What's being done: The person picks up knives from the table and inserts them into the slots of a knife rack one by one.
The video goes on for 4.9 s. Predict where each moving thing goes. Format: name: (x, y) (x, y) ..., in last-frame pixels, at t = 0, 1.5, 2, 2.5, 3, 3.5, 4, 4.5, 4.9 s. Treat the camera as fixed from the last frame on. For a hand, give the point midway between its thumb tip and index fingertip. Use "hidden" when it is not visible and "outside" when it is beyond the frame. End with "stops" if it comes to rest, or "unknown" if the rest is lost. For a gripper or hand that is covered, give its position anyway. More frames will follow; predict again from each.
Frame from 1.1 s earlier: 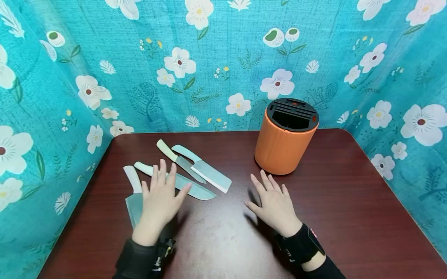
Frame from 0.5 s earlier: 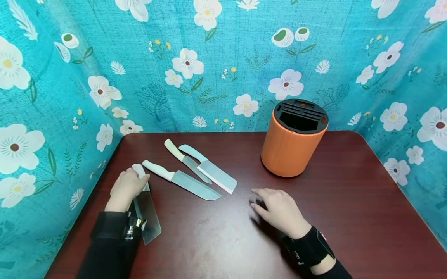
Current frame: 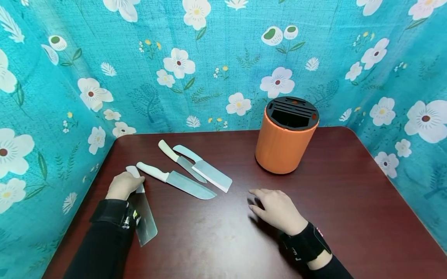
large cleaver with pale pink handle: (140, 201) (215, 188) (224, 195) (235, 174) (296, 60) (301, 52) (296, 63) (281, 96) (278, 93)
left hand: (132, 180) (204, 179) (214, 187) (211, 186) (187, 200) (180, 207) (180, 211) stops
right hand: (244, 199) (207, 160) (208, 178) (232, 132) outside outside (300, 8) (279, 59) (279, 70)

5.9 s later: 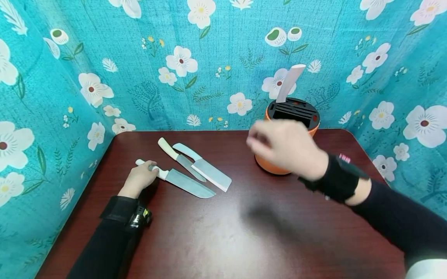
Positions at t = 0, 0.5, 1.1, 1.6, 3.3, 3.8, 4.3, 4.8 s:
chef's knife with white handle: (175, 178) (175, 178) (174, 175) (207, 200) hidden hidden (332, 63) (310, 98)
left hand: (152, 166) (152, 162) (149, 153) (192, 178) (181, 197) (177, 206) (179, 211) (188, 213)
right hand: (248, 136) (231, 188) (227, 182) (204, 164) unknown

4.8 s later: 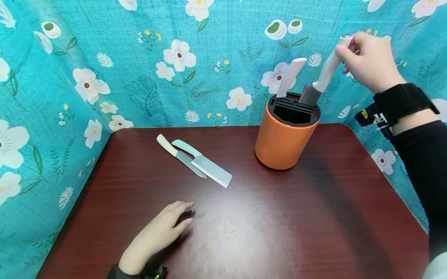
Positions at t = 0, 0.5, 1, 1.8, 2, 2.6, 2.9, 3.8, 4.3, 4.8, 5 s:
small knife with cream handle: (180, 155) (180, 155) (180, 155) (180, 156) (180, 156) (176, 160) (174, 153) (231, 190) (300, 77) (312, 60) (309, 64)
left hand: (189, 210) (191, 212) (187, 201) (157, 141) (155, 139) (155, 139) (160, 123) (231, 162) (203, 202) (182, 205) (183, 206)
right hand: (334, 51) (322, 72) (322, 65) (230, 203) (226, 206) (228, 204) (227, 195) (229, 155) (329, 16) (335, 1) (328, 11)

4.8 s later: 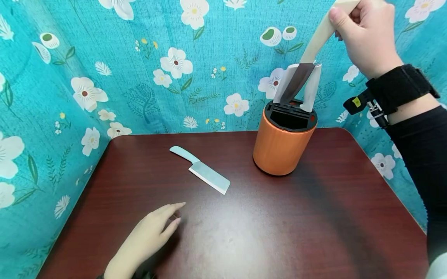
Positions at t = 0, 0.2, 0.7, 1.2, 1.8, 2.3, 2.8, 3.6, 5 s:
small knife with cream handle: (305, 66) (303, 70) (287, 93) (285, 96) (291, 98) stops
small cleaver with light blue handle: (200, 169) (200, 169) (200, 169) (200, 169) (200, 169) (200, 169) (199, 169) (227, 180) (321, 61)
left hand: (179, 211) (180, 212) (179, 216) (183, 217) (173, 167) (179, 146) (177, 144) (223, 145) (189, 211)
right hand: (326, 8) (319, 18) (290, 68) (288, 74) (252, 156) (232, 203) (235, 197) (230, 155) outside

